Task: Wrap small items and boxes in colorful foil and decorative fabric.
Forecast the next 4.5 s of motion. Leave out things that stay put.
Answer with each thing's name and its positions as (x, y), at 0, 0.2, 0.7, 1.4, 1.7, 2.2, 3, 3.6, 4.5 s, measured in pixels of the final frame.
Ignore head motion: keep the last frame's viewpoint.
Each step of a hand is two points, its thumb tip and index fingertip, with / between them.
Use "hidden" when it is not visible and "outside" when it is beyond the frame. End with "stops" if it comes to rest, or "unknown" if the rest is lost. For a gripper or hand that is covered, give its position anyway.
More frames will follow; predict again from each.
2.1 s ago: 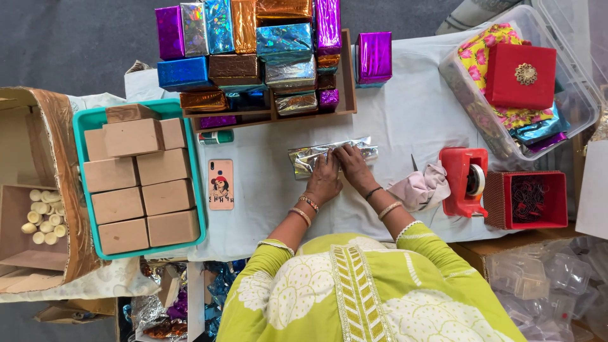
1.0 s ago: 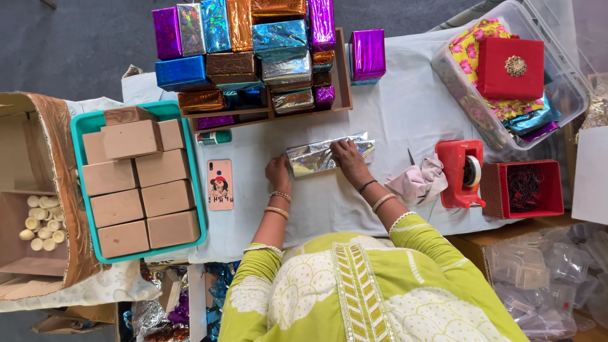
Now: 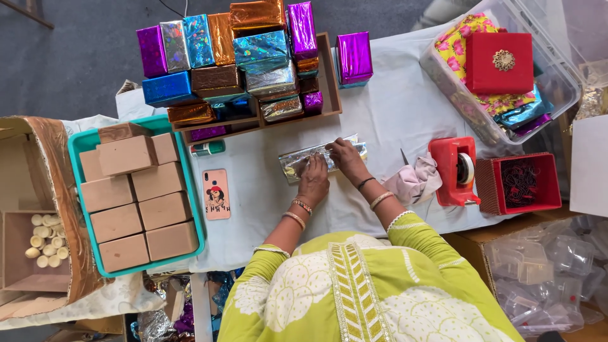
left hand: (323, 177)/(321, 155) (326, 177)/(322, 155) (327, 182)/(326, 154) (333, 179)/(333, 152) (334, 179)/(334, 152) (333, 178)/(333, 151) (329, 180)/(329, 153) (328, 182)/(328, 156) (329, 185)/(329, 158)
right hand: (332, 156)/(327, 148) (337, 149)/(335, 140) (371, 147)/(376, 139) (479, 196)/(484, 194) (478, 196)/(482, 194) (484, 197)/(486, 197) (440, 221)/(443, 220) (336, 156)/(340, 154) (323, 154)/(320, 144)

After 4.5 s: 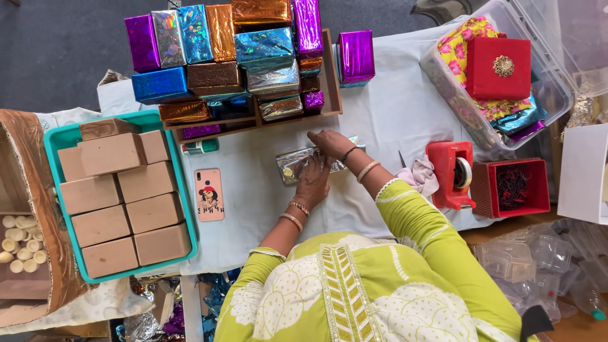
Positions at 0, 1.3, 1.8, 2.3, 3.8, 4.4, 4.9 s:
silver foil-wrapped box: (321, 160) (324, 158) (324, 156) (335, 144) (343, 149) (340, 148) (336, 148)
left hand: (325, 181)/(326, 154) (326, 173)/(322, 146) (332, 172)/(320, 142) (340, 160)/(319, 130) (342, 137)/(339, 131) (338, 133)/(336, 130) (335, 128)/(334, 123)
right hand: (320, 150)/(317, 140) (378, 146)/(380, 152) (339, 162)/(340, 156) (339, 153)/(342, 133) (354, 140)/(362, 129) (347, 144)/(355, 130) (342, 145)/(346, 135)

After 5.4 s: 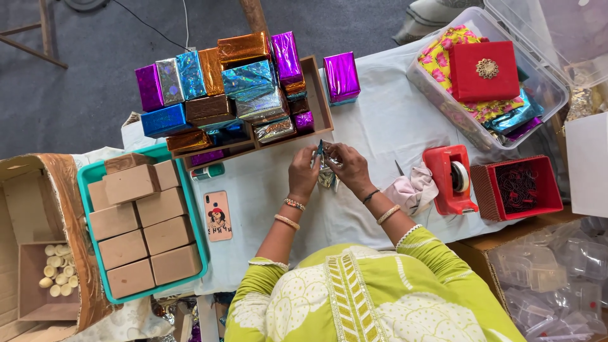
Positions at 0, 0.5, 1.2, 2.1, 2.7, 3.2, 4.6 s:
left hand: (319, 157)/(315, 148) (322, 157)/(315, 142) (322, 153)/(325, 142) (321, 160)/(317, 160) (327, 161)/(323, 156) (325, 162)/(325, 156) (326, 173)/(330, 158)
right hand: (327, 159)/(332, 148) (327, 157)/(332, 145) (328, 157)/(335, 145) (334, 154)/(334, 145) (337, 153)/(334, 143) (339, 154)/(333, 145) (334, 131)/(331, 130)

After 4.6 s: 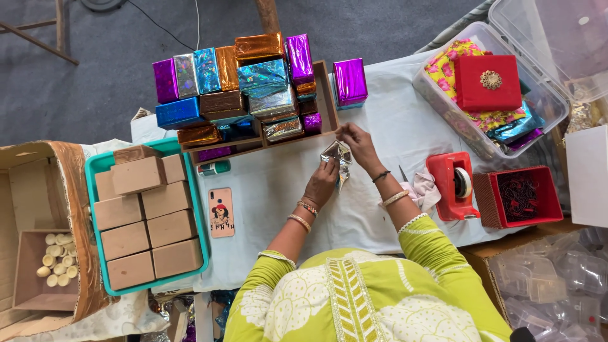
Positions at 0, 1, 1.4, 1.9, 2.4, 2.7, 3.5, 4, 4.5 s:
left hand: (332, 174)/(336, 159) (332, 174)/(336, 162) (328, 155)/(329, 148) (329, 155)/(329, 150) stops
right hand: (342, 133)/(339, 131) (343, 158)/(340, 154) (342, 156)/(342, 150) (343, 155)/(340, 143) (342, 156)/(339, 146) (344, 151)/(339, 144) (345, 151)/(344, 148) stops

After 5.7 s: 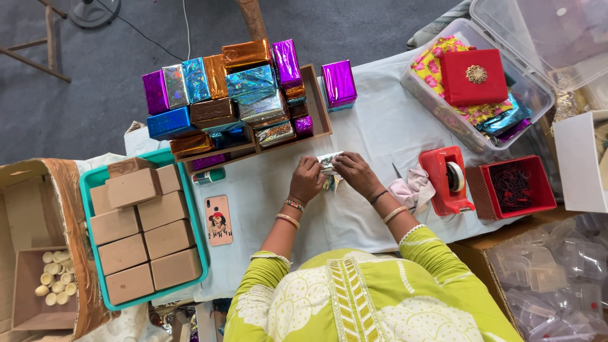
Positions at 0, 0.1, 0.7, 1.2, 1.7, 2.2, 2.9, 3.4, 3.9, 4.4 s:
left hand: (321, 173)/(321, 168) (322, 173)/(323, 160) (322, 181)/(327, 160) (325, 180)/(330, 159) (325, 179)/(331, 158) (326, 176)/(334, 156) (325, 176)/(335, 157) (324, 177)/(332, 157) stops
right hand: (335, 171)/(332, 160) (335, 170)/(333, 161) (337, 167)/(336, 160) (338, 170)/(338, 162) (461, 196)/(465, 190) (479, 195)/(482, 193) (480, 195)/(482, 197) (475, 206)/(485, 204) (471, 207)/(470, 208) (410, 207)/(411, 209)

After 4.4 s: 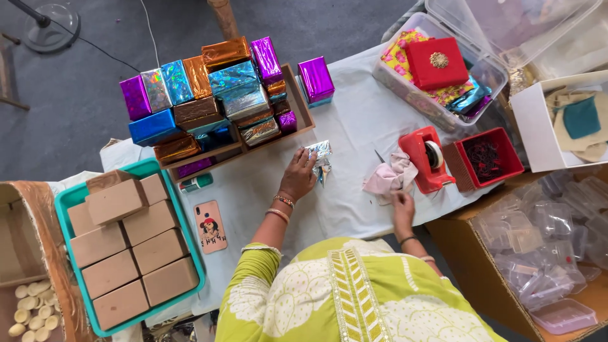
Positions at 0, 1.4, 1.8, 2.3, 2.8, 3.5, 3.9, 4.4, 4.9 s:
silver foil-wrapped box: (318, 158) (315, 157) (318, 155) (320, 157) (322, 162) (321, 154) (311, 169) (315, 161) (316, 161)
left hand: (312, 172)/(315, 153) (310, 171)/(313, 153) (310, 170)/(313, 152) (313, 163)/(311, 149) (321, 162)/(320, 146) (306, 174)/(297, 164) (311, 169)/(306, 154) (319, 165)/(310, 153) (322, 167)/(306, 143)
right hand: (394, 194)/(395, 195) (316, 150)/(325, 141) (321, 151)/(330, 142) (341, 158)/(343, 152) (355, 163)/(356, 157) (327, 168)/(325, 157) (322, 168)/(320, 151) (322, 160)/(321, 149) (323, 158)/(328, 151)

